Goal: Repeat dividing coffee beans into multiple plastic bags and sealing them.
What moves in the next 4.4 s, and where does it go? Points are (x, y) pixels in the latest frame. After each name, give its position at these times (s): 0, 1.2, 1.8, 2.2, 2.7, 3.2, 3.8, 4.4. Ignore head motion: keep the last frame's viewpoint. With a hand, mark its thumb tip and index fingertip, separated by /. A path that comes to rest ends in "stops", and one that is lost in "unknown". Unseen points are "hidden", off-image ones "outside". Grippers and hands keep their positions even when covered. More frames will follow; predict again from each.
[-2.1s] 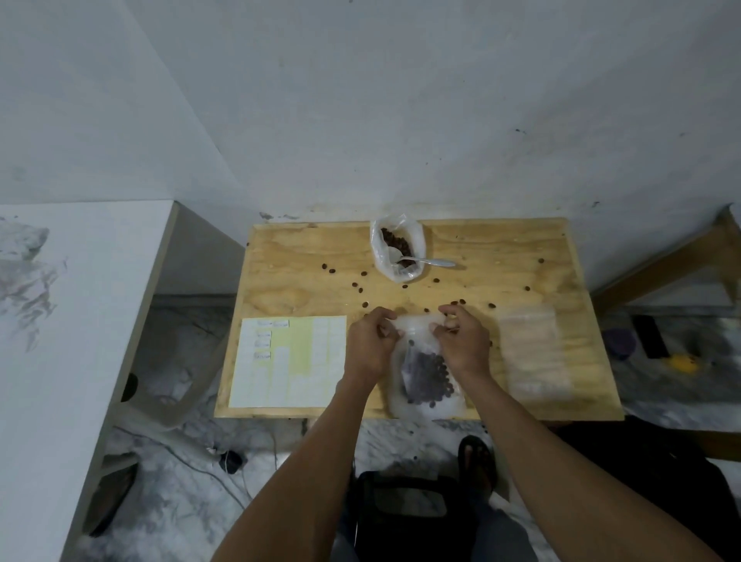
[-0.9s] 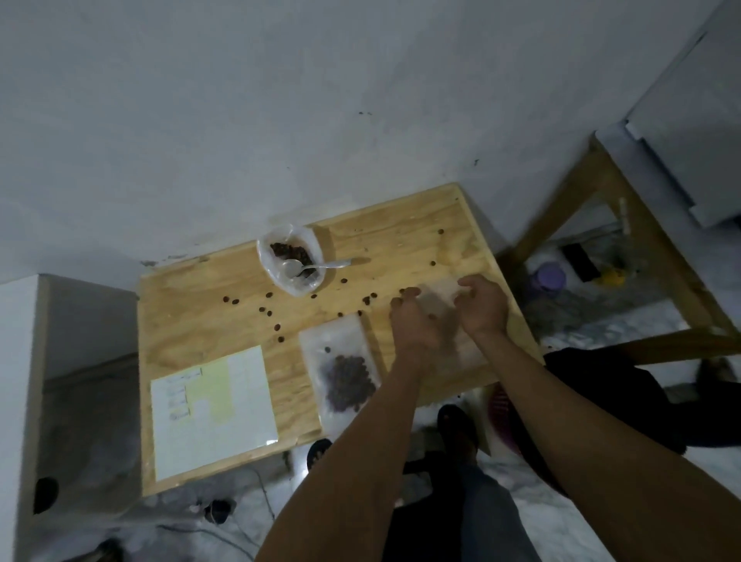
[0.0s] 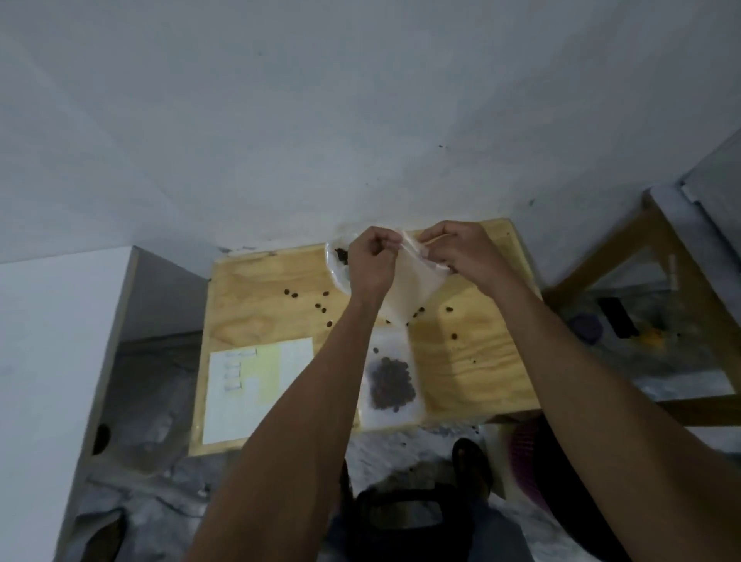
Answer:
clear zip pouch: (410, 278) (360, 279) (359, 272) (367, 268) (345, 260) (341, 279) (334, 297) (339, 300)
metal spoon: hidden hidden hidden hidden hidden hidden (379, 273) (368, 254)
left hand: (388, 257)/(398, 244) (347, 267)/(359, 257) (348, 268)/(355, 252) (352, 258)/(353, 242) (376, 270)/(336, 224) (374, 289)/(331, 241) (365, 286)/(327, 259) (368, 282)/(336, 263)
right hand: (430, 257)/(422, 246) (363, 258)/(358, 254) (375, 258)/(358, 247) (389, 249)/(372, 230) (368, 247)/(350, 228) (364, 265)/(349, 249) (397, 280)/(409, 282) (374, 259)/(373, 252)

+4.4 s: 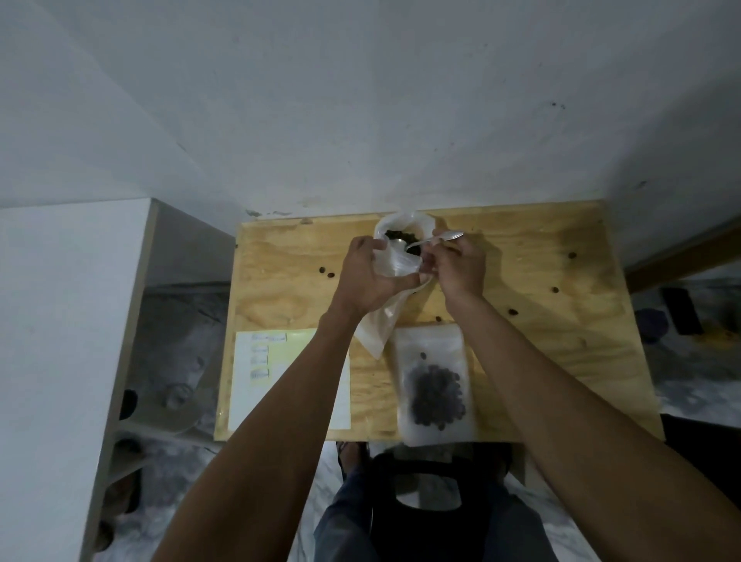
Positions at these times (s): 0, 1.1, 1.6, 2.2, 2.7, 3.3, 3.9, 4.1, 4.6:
clear zip pouch: (388, 295) (404, 276) (390, 293) (390, 296) (395, 295) (408, 273) (395, 288) (393, 290) (396, 295)
metal spoon: (428, 241) (458, 265) (449, 252) (439, 251) (441, 251) (458, 260) (455, 240) (445, 253) (445, 246)
left hand: (425, 276)/(385, 244) (442, 281)/(400, 231) (423, 300)/(379, 248) (424, 297)/(375, 250) (425, 291)/(382, 249) (441, 274)/(398, 228) (426, 296)/(380, 245) (428, 295)/(379, 246) (427, 298)/(385, 249)
right hand: (432, 245)/(433, 237) (454, 267)/(457, 261) (469, 256)/(469, 252) (460, 247)/(454, 244) (455, 264)/(452, 255) (462, 263)/(460, 257) (478, 244)/(473, 239) (461, 249)/(453, 247) (460, 252)/(456, 243)

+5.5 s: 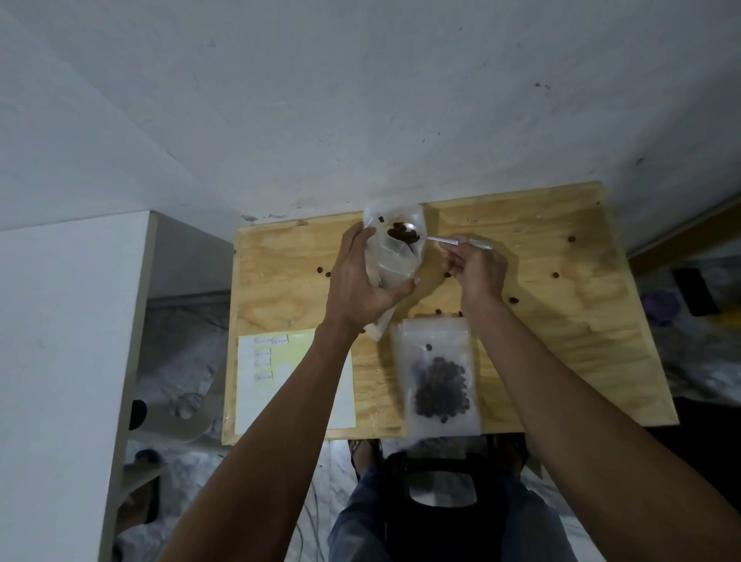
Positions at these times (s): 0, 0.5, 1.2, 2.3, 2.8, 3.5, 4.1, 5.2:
clear zip pouch: (391, 275) (385, 277) (390, 277) (423, 264) (395, 271) (392, 271) (401, 265) (390, 265)
metal spoon: (440, 239) (444, 232) (436, 241) hidden (447, 237) (441, 229) (442, 233) (455, 236)
left hand: (418, 277)/(374, 233) (418, 279)/(368, 235) (417, 282)/(372, 241) (459, 258)/(413, 208) (420, 278)/(378, 228) (419, 271)/(378, 239) (430, 264)/(390, 227) (420, 266)/(383, 216)
right hand: (452, 250)/(449, 242) (465, 236)/(455, 229) (452, 243)/(444, 234) (454, 254)/(451, 245) (467, 245)/(458, 239) (467, 225)/(453, 224) (461, 246)/(452, 234) (470, 244)/(461, 237)

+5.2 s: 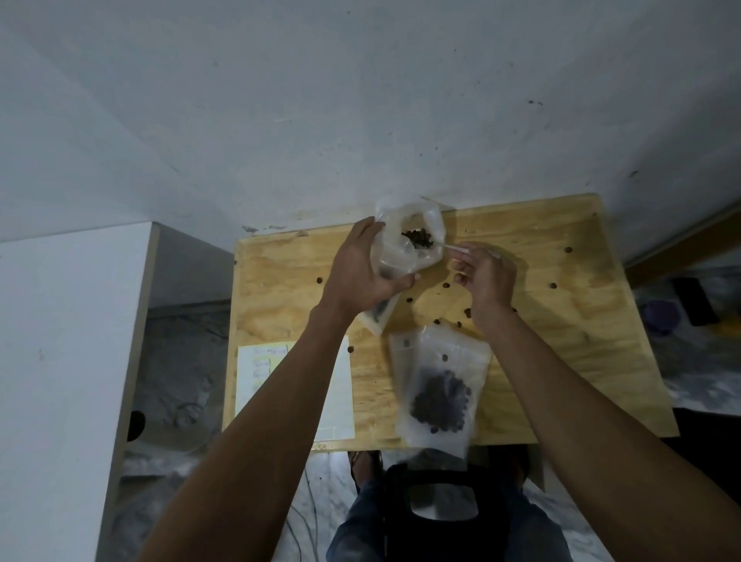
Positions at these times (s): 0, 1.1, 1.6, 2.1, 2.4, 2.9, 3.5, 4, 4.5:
clear zip pouch: (389, 276) (392, 283) (393, 283) (391, 288) (390, 286) (415, 263) (383, 276) (380, 287) (381, 288)
metal spoon: (453, 247) (449, 242) (454, 233) (441, 254) (439, 255) (455, 256) (448, 249) (455, 237) (418, 255)
left hand: (418, 277)/(382, 227) (419, 287)/(378, 244) (421, 288)/(380, 245) (417, 293)/(378, 246) (417, 291)/(380, 244) (444, 257)/(406, 211) (407, 276)/(376, 230) (407, 287)/(368, 243) (413, 280)/(370, 240)
right hand: (468, 255)/(460, 248) (478, 242)/(464, 240) (480, 233)/(469, 230) (459, 258)/(448, 251) (457, 265)/(447, 252) (446, 263)/(439, 255) (469, 254)/(459, 250) (486, 240)/(471, 237) (437, 241)/(422, 248)

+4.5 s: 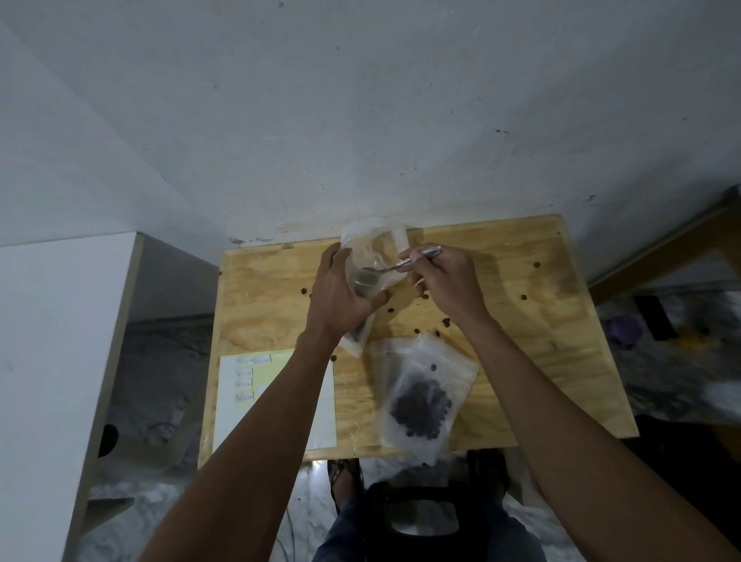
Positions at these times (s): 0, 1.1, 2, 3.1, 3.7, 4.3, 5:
clear zip pouch: (364, 297) (361, 302) (368, 277) (381, 298) (386, 301) (380, 303) (368, 301)
metal spoon: (398, 265) (432, 273) (438, 280) stops
left hand: (393, 289)/(354, 252) (391, 296)/(339, 256) (388, 253)/(327, 207) (350, 269)/(359, 262) (374, 268)/(364, 262) (348, 266)/(357, 263) (352, 269)/(336, 276)
right hand: (416, 253)/(402, 259) (456, 284)/(453, 281) (386, 241)/(401, 231) (400, 261)/(387, 246) (383, 264)/(381, 251) (393, 270)/(385, 258) (368, 268)/(364, 259)

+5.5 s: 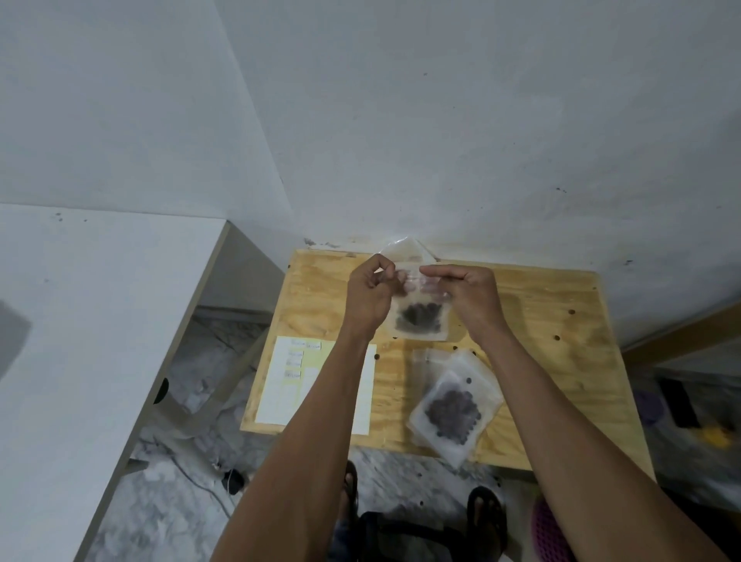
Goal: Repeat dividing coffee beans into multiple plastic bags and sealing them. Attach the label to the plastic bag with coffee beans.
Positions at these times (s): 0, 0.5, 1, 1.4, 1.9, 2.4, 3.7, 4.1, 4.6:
clear zip pouch: (419, 304) (373, 308) (364, 322) (368, 325) (373, 328) (393, 329) (391, 322) (326, 298) (318, 301)
small white label sticker: (298, 344) hidden hidden hidden (300, 333) (382, 314) (384, 304) (322, 285) (314, 289)
left hand: (397, 284)/(391, 283) (301, 303)/(301, 299) (285, 348)/(288, 330) (283, 348)/(287, 327) (290, 336)/(292, 321) (373, 316)/(365, 299) (374, 313)/(373, 292) (314, 299)/(307, 282) (302, 308)/(299, 290)
right hand: (433, 286)/(425, 268) (379, 281)/(371, 266) (370, 295)/(362, 285) (374, 299)/(368, 289) (378, 302)/(373, 293) (397, 295)/(397, 284) (393, 304)/(397, 286) (338, 303)/(340, 278) (330, 304)/(333, 284)

